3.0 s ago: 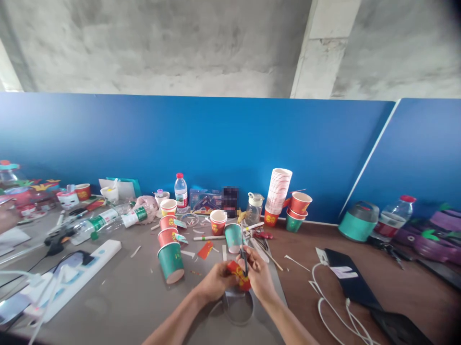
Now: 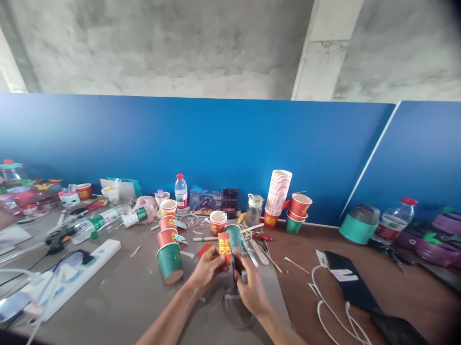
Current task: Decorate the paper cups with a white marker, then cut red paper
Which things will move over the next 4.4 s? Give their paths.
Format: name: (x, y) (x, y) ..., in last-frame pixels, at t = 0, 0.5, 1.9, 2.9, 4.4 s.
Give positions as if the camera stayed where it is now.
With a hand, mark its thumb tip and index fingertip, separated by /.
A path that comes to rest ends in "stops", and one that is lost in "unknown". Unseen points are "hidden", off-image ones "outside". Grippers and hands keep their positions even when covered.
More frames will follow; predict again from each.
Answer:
red paper piece with yellow print: (225, 247) (225, 247) (226, 249) (223, 242) (203, 247)
black-handled scissors: (234, 265) (233, 266) (234, 267) (237, 266) (226, 280)
left hand: (228, 257)/(225, 256) (228, 258)/(226, 257) (229, 259)/(227, 258) (220, 249)/(219, 249) (199, 236)/(197, 236)
right hand: (237, 270)/(232, 255) (234, 271)/(228, 253) (233, 268)/(229, 257) (234, 266)/(230, 261) (228, 290)/(221, 289)

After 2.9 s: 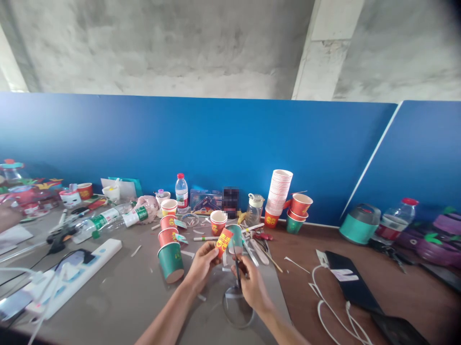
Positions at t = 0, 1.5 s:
red paper piece with yellow print: (224, 241) (204, 247)
black-handled scissors: (237, 265) (226, 279)
left hand: (221, 249)/(219, 249) (200, 235)/(197, 236)
right hand: (234, 266)/(231, 261) (229, 290)/(222, 288)

